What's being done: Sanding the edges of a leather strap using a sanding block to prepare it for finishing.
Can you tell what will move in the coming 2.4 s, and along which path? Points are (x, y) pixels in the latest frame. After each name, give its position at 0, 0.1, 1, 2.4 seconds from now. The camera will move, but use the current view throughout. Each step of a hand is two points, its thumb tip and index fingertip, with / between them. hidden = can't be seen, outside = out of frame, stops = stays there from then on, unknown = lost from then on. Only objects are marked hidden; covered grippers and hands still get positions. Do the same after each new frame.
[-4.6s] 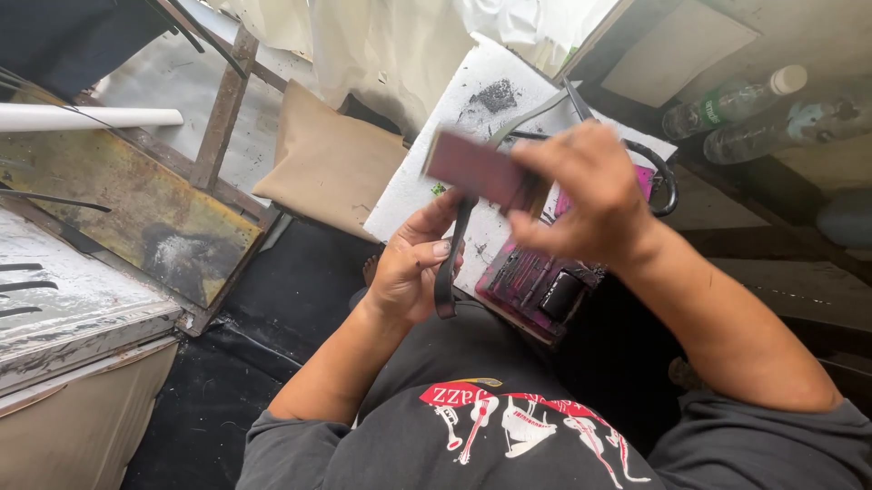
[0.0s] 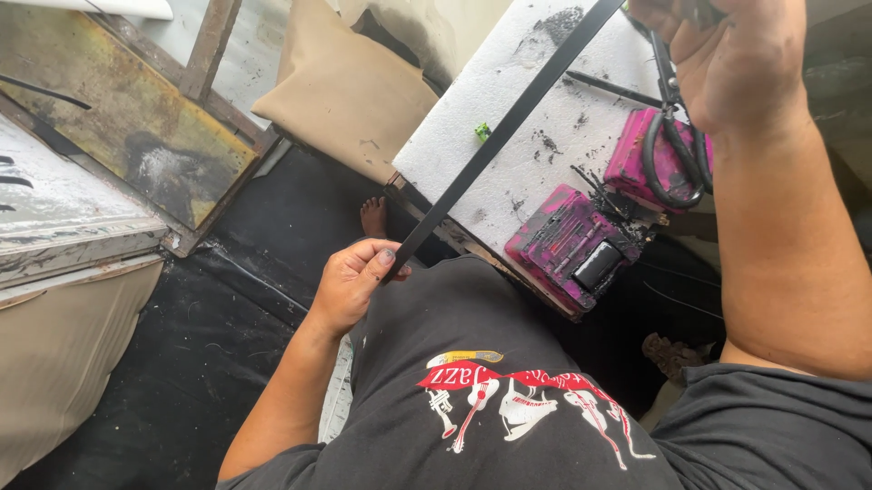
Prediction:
black leather strap: (525, 106) (533, 104) (573, 133) (511, 204)
reddish-brown sanding block: hidden (706, 22) (718, 103) (567, 40)
left hand: (391, 253)/(402, 249) (393, 248)/(406, 243) (466, 188)/(479, 170) (419, 213)/(436, 191)

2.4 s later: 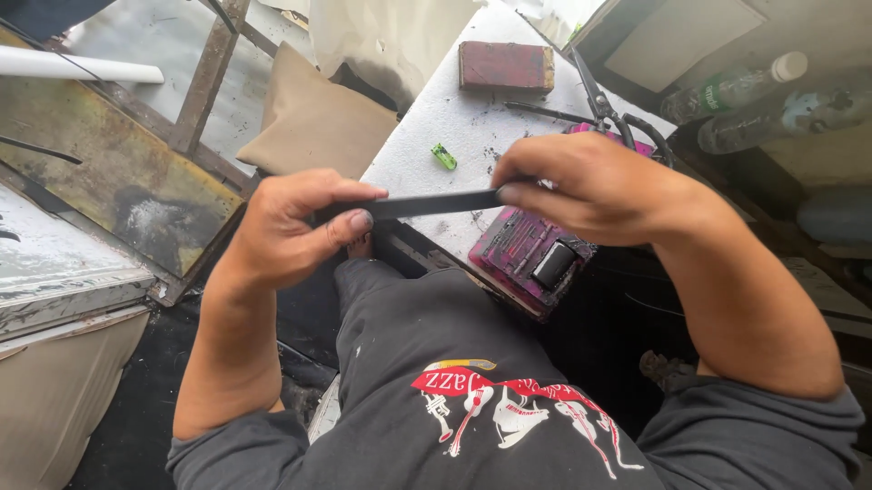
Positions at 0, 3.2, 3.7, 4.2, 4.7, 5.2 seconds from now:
black leather strap: (456, 203) (403, 196) (352, 236) (375, 237) (459, 83) (493, 49)
reddish-brown sanding block: (505, 68) (505, 68) (501, 73) (537, 47) (635, 46) outside
left hand: (374, 215)/(389, 195) (220, 350)/(238, 327) (343, 294)/(354, 259) (370, 242)/(358, 196) (449, 115)/(456, 26) (456, 140)/(464, 79)

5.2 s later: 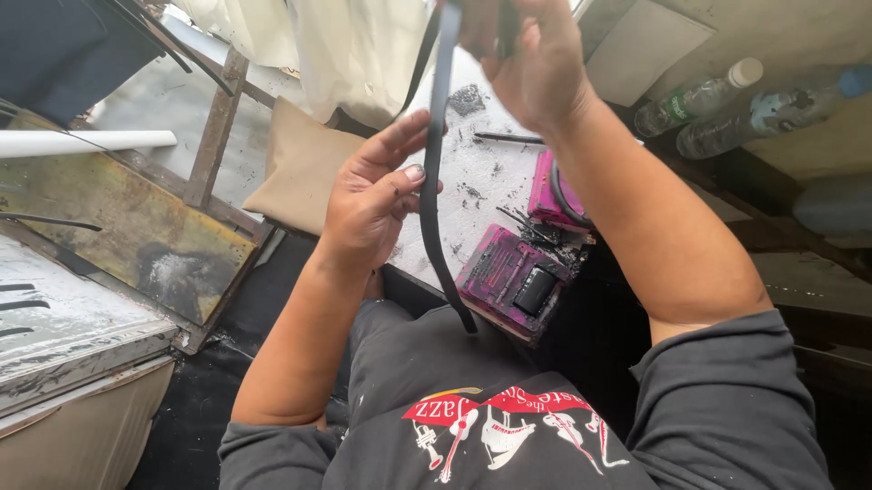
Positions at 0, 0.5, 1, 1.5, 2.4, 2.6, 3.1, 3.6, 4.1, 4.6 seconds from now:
black leather strap: (441, 88) (455, 172) (453, 192) (465, 180) (467, 182) (465, 188) (463, 194) (470, 177) (470, 190) (471, 194)
reddish-brown sanding block: (505, 24) (492, 68) (528, 136) (527, 152) (533, 155) (534, 152) (520, 156) (460, 208) (432, 273) (427, 286)
left hand: (421, 173)/(423, 117) (423, 250)/(438, 208) (425, 271)/(437, 223) (432, 253)/(442, 231) (441, 242)/(450, 217) (441, 248)/(448, 203) (439, 250)/(448, 204) (450, 261)/(456, 218) (445, 264)/(459, 203) (456, 257)/(462, 203)
right hand: outside (500, 80)/(501, 87) (567, 146)/(536, 145) (567, 168)/(529, 160) (575, 170)/(536, 163) (574, 171)/(538, 160) (534, 213)/(535, 153) (486, 249)/(492, 214) (467, 300)/(465, 263) (463, 316)/(457, 276)

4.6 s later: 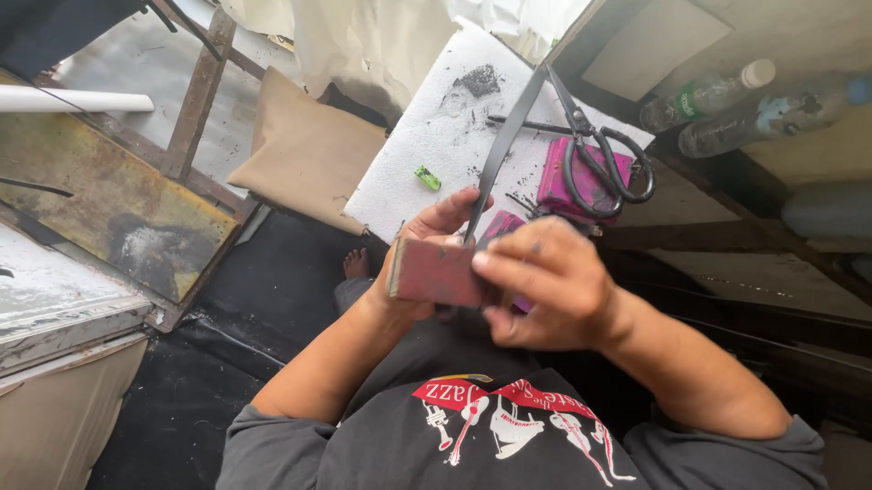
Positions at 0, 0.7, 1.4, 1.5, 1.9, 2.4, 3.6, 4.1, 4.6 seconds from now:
black leather strap: (486, 181) (470, 218) (481, 190) (472, 201) (476, 192) (488, 190) (477, 196) (481, 213) (482, 202)
reddish-brown sanding block: (444, 274) (488, 190) (449, 257) (492, 166) (531, 118) (513, 136) (514, 146) (492, 182) (515, 164)
left hand: (467, 245)/(475, 190) (459, 248)/(466, 200) (447, 258)/(463, 204) (449, 260)/(463, 202) (440, 270)/(461, 205) (465, 242)/(476, 194) (442, 266)/(458, 211) (470, 245)/(481, 188) (455, 264)/(472, 209)
right hand: (478, 305)/(473, 265) (507, 240)/(518, 190) (474, 288)/(475, 245) (503, 211)/(520, 163) (539, 174)/(562, 126) (523, 186)/(544, 139) (527, 192)/(542, 146) (511, 226)/(521, 189) (532, 207)/(543, 164)

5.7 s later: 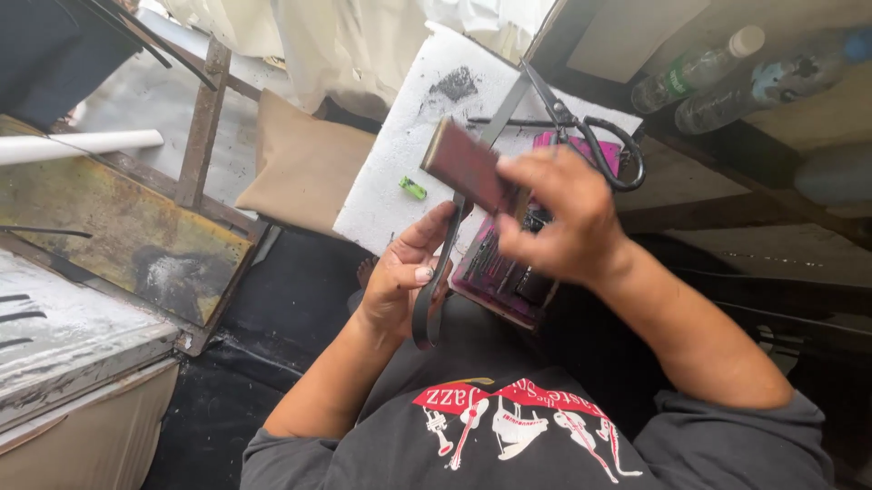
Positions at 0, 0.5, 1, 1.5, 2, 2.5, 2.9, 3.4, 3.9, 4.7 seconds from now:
black leather strap: (458, 211) (456, 196) (475, 190) (460, 195) (442, 220) (446, 224) (453, 188) (453, 193) (471, 193) (451, 199)
reddish-brown sanding block: (473, 169) (491, 142) (490, 45) (494, 46) (450, 182) (463, 185) (426, 264) (485, 126) (484, 87) (454, 196)
left hand: (435, 277)/(450, 204) (426, 266)/(453, 197) (441, 278)/(445, 244) (421, 264)/(439, 230) (428, 253)/(437, 201) (435, 252)/(440, 197) (427, 252)/(443, 188) (431, 256)/(443, 200) (443, 260)/(450, 221) (431, 256)/(441, 211)
right hand: (496, 214)/(498, 167) (511, 206)/(503, 136) (506, 89)/(510, 51) (508, 84)/(512, 53) (470, 235)/(481, 178) (483, 233)/(494, 179) (458, 298)/(453, 252) (507, 174)/(521, 99) (497, 145)/(504, 93) (470, 246)/(481, 185)

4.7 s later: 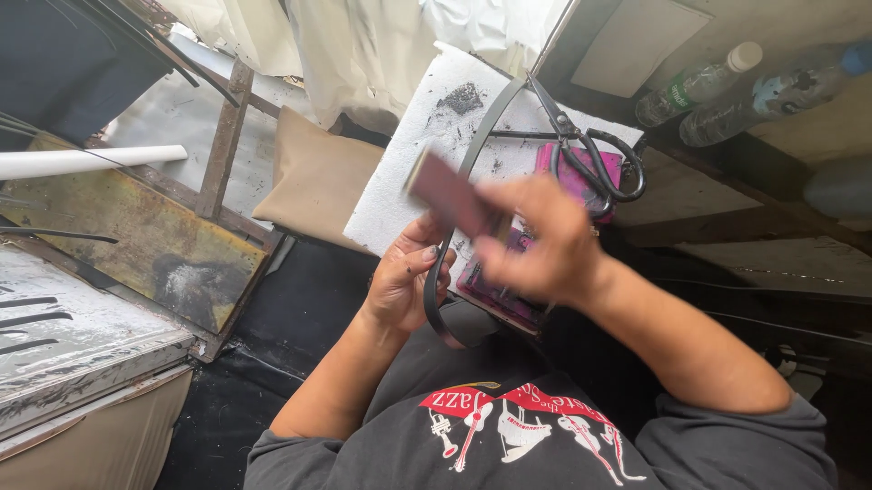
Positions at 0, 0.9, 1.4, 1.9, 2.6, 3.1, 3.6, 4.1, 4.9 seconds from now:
black leather strap: (455, 204) (465, 202) (466, 198) (462, 204) (477, 214) (473, 209) (457, 218) (462, 212) (411, 224)
reddish-brown sanding block: (456, 199) (438, 271) (451, 229) (489, 143) (471, 94) (481, 78) (494, 148) (458, 242) (587, 113)
left hand: (436, 258)/(446, 216) (445, 264)/(455, 205) (442, 262)/(452, 223) (439, 260)/(452, 208) (449, 265)/(463, 224) (447, 259)/(456, 229) (445, 255)/(449, 202) (447, 255)/(457, 196) (383, 277)/(405, 223)
right hand: (472, 247)/(482, 188) (466, 300)/(461, 254) (470, 267)/(469, 216) (509, 183)/(522, 138) (485, 148)/(498, 101) (489, 133)/(504, 90) (505, 197)/(525, 133) (479, 273)/(477, 229) (590, 148)/(614, 114)

